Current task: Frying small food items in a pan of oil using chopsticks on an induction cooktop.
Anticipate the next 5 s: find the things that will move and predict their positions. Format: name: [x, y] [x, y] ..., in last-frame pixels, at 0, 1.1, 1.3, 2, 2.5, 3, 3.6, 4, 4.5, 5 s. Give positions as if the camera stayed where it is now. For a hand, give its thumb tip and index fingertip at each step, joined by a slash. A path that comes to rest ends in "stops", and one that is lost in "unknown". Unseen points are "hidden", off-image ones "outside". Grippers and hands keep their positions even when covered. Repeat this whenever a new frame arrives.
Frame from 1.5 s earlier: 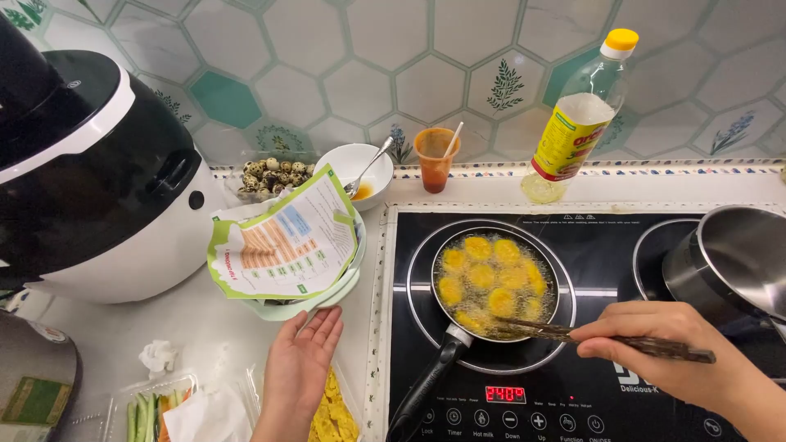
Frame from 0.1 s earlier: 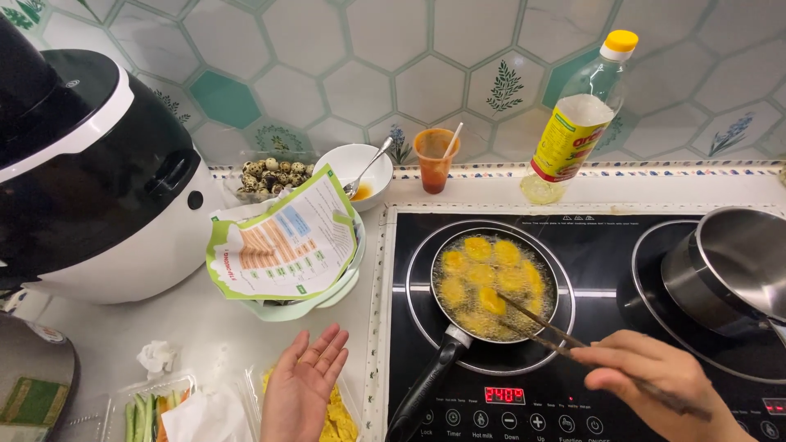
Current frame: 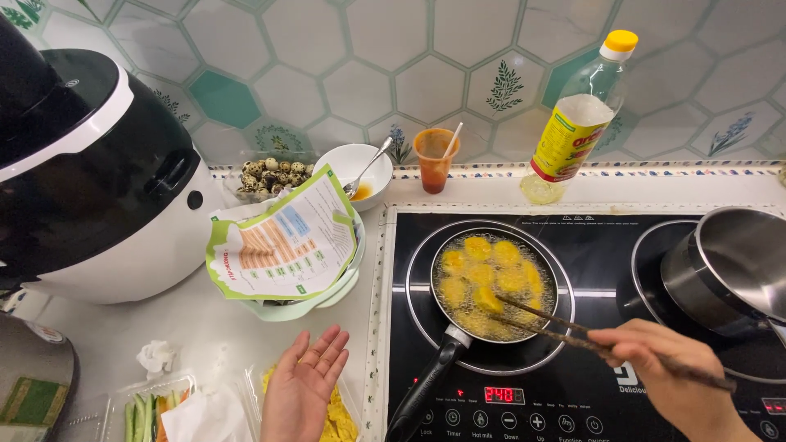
dark wooden chopsticks: [608, 349] [605, 346] [587, 372] [546, 336] [594, 283] [617, 313] [597, 324] [626, 294] [639, 278] [591, 304]
left hand: [304, 333]/[313, 334] [311, 337]/[314, 340] [314, 335]/[316, 339] [315, 341]/[317, 345] [320, 338]/[324, 342] stops
right hand: [621, 347]/[594, 337] [605, 345]/[594, 351] [567, 390]/[567, 369] [520, 360]/[519, 332] [651, 251]/[599, 276] [609, 328]/[586, 311] [585, 351]/[567, 316] [637, 279]/[618, 281] [658, 245]/[634, 271] [575, 317]/[557, 298]

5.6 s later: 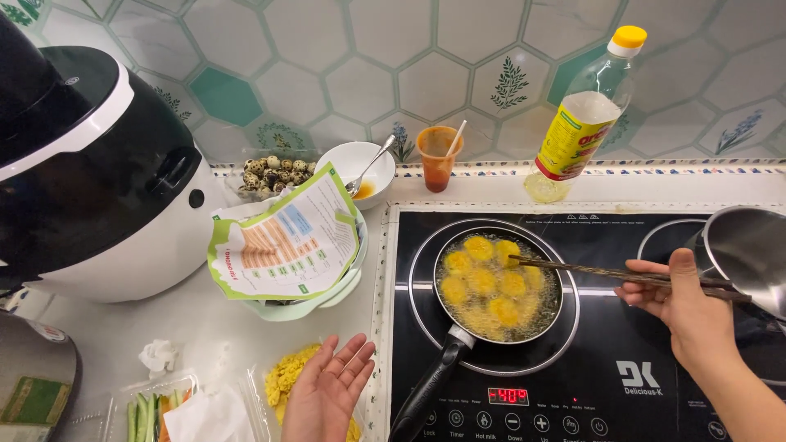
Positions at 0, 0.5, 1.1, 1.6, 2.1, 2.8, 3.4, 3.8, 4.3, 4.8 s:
dark wooden chopsticks: [626, 276] [625, 284] [562, 282] [591, 246] [558, 289] [554, 284] [580, 270] [539, 336] [555, 299] [562, 322]
left hand: [327, 341]/[334, 339] [326, 343]/[334, 338] [325, 343]/[333, 337] [326, 341]/[335, 337] [328, 341]/[335, 337] [332, 350]/[342, 342] [365, 364]/[371, 351] [371, 364]/[379, 350] stops
right hand: [682, 247]/[631, 268] [622, 278]/[614, 278] [554, 296]/[546, 278] [645, 212]/[595, 240] [549, 305]/[534, 285] [554, 293]/[541, 282] [586, 254]/[575, 257] [523, 358]/[508, 339] [587, 280]/[555, 292] [556, 317]/[547, 320]

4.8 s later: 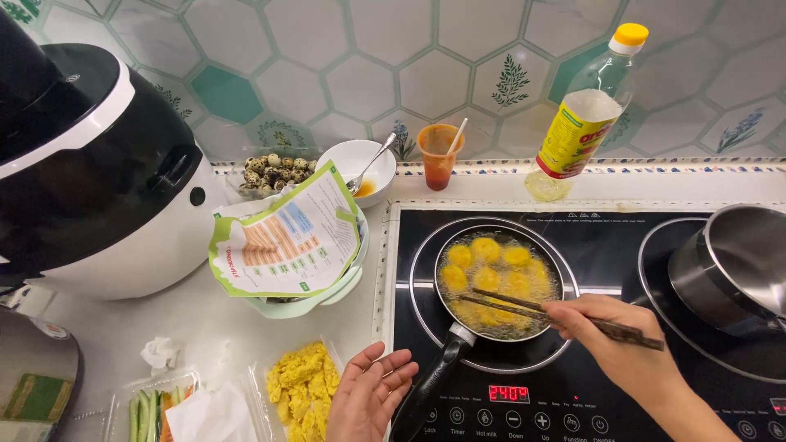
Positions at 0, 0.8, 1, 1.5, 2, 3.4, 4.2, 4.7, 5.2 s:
dark wooden chopsticks: [561, 319] [616, 318] [632, 312] [648, 296] [488, 256] [625, 289] [642, 317] [646, 319] [642, 314]
pale green plastic basket: [301, 263] [301, 263] [301, 263] [326, 273] [342, 279] [336, 279] stops
green-edged printed paper sheet: [287, 239] [287, 239] [288, 238] [312, 247] [328, 256] stops
yellow fried stick: hidden hidden hidden [536, 282] [341, 264] [317, 257] stops
yellow fried stick: hidden hidden hidden hidden hidden [500, 264] [339, 258] stops
yellow fried stick: hidden hidden hidden hidden hidden hidden [522, 313] [523, 307] [530, 294]
left hand: [375, 362]/[384, 350] [289, 317]/[303, 303] [297, 311]/[307, 301] [333, 313]/[319, 300] [343, 324]/[331, 313] [344, 319]/[331, 311] stops
right hand: [556, 314]/[546, 317] [658, 291]/[622, 315] [680, 282]/[641, 305] [709, 261]/[666, 292] [511, 248]/[486, 252] [672, 248]/[630, 281] [633, 282]/[625, 308] [701, 280]/[658, 316] [731, 278]/[668, 320]

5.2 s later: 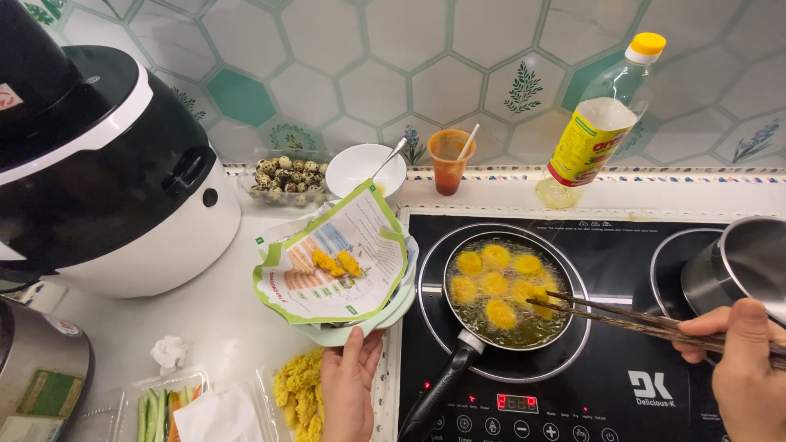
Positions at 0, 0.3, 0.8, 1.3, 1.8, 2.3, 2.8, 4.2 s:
dark wooden chopsticks: [657, 327] [582, 292] [625, 272] [654, 325] [674, 342] [656, 346] [635, 349] [623, 327]
yellow fried stick: [542, 303] [438, 271] [323, 275] stops
yellow fried stick: [548, 285] [548, 285] [548, 285] [548, 285] [551, 292] [546, 289] [547, 310] [547, 310]
left hand: [355, 327]/[347, 316] [354, 329]/[349, 322] [352, 331]/[349, 322] [354, 331]/[353, 321] [352, 332]/[353, 324] [353, 333]/[352, 324] [353, 334]/[353, 325] [342, 363]/[329, 349]
right hand: [751, 293]/[684, 334] [639, 257]/[589, 284] [670, 241]/[631, 264] [651, 306]/[643, 312] [707, 309]/[671, 336] [702, 326]/[660, 343] [621, 332]/[620, 346] [681, 297]/[622, 317]

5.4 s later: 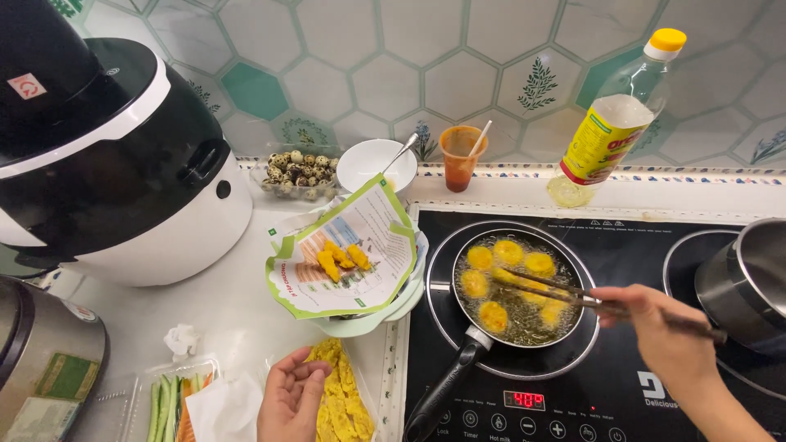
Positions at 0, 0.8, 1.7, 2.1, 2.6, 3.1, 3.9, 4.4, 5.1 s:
dark wooden chopsticks: [607, 306] [613, 358] [666, 316] [664, 313] [664, 318] [666, 321] [683, 334] [641, 345] [683, 316]
round yellow fritter: [533, 291] [533, 291] [545, 279] [540, 288] stops
yellow fried stick: [553, 311] [553, 311] [553, 311] [553, 311] [553, 311] [553, 311] [553, 311] [562, 295] [547, 318]
left hand: [317, 375]/[308, 353] [322, 360]/[320, 362] [360, 252]/[356, 247] [357, 251]/[356, 247] [341, 243]/[341, 234] [329, 254]/[332, 250] [364, 236]/[358, 224] [410, 286]/[401, 286] [387, 365]/[376, 361]
right hand: [632, 288]/[596, 295] [592, 380]/[582, 345] [693, 284]/[662, 302] [697, 279]/[660, 300] [702, 286]/[662, 306] [700, 290]/[662, 308] [679, 335]/[662, 324] [618, 372]/[604, 338] [715, 291]/[689, 304]

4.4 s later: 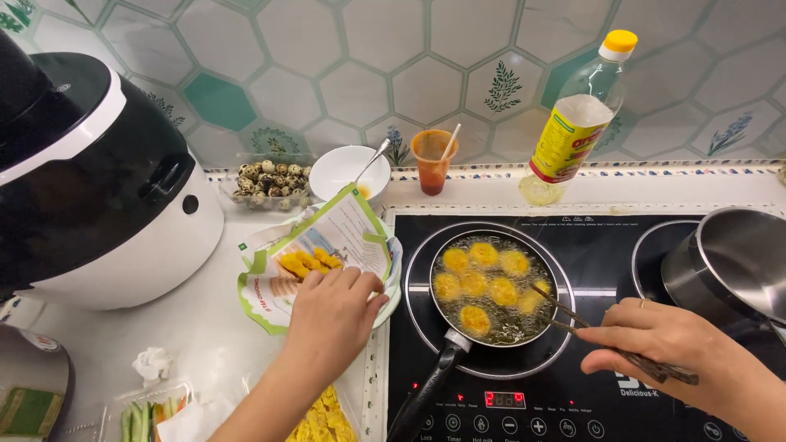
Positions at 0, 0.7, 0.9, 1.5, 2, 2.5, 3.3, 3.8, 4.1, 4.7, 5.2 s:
dark wooden chopsticks: [612, 341] [651, 309] [628, 328] [617, 315] [601, 315] [636, 283] [641, 290] [554, 302] [586, 265] [612, 271] [521, 307]
round yellow fritter: [515, 263] [515, 263] [515, 263] [515, 263] [515, 263] [512, 275] [516, 280] stops
yellow fried stick: [534, 296] [521, 320] [521, 320] [521, 320] [521, 320] [521, 320] [521, 320] [521, 320] [521, 320] [521, 320] hidden
left hand: [383, 296]/[374, 296] [365, 378]/[354, 374] [365, 383]/[361, 380] [370, 389]/[352, 407] [363, 385]/[352, 404] [367, 381]/[357, 395] [350, 269]/[317, 240] [329, 281]/[313, 258] [320, 295]/[296, 265] [331, 311]/[302, 329] [286, 338]/[274, 366]
right hand: [591, 370]/[577, 336] [678, 283]/[656, 297] [619, 342]/[606, 320] [599, 330]/[587, 308] [571, 333]/[560, 302] [677, 246]/[635, 275] [631, 282]/[621, 286] [539, 330]/[527, 306] [611, 253]/[584, 258] [616, 247]/[604, 263] [507, 336]/[496, 316]

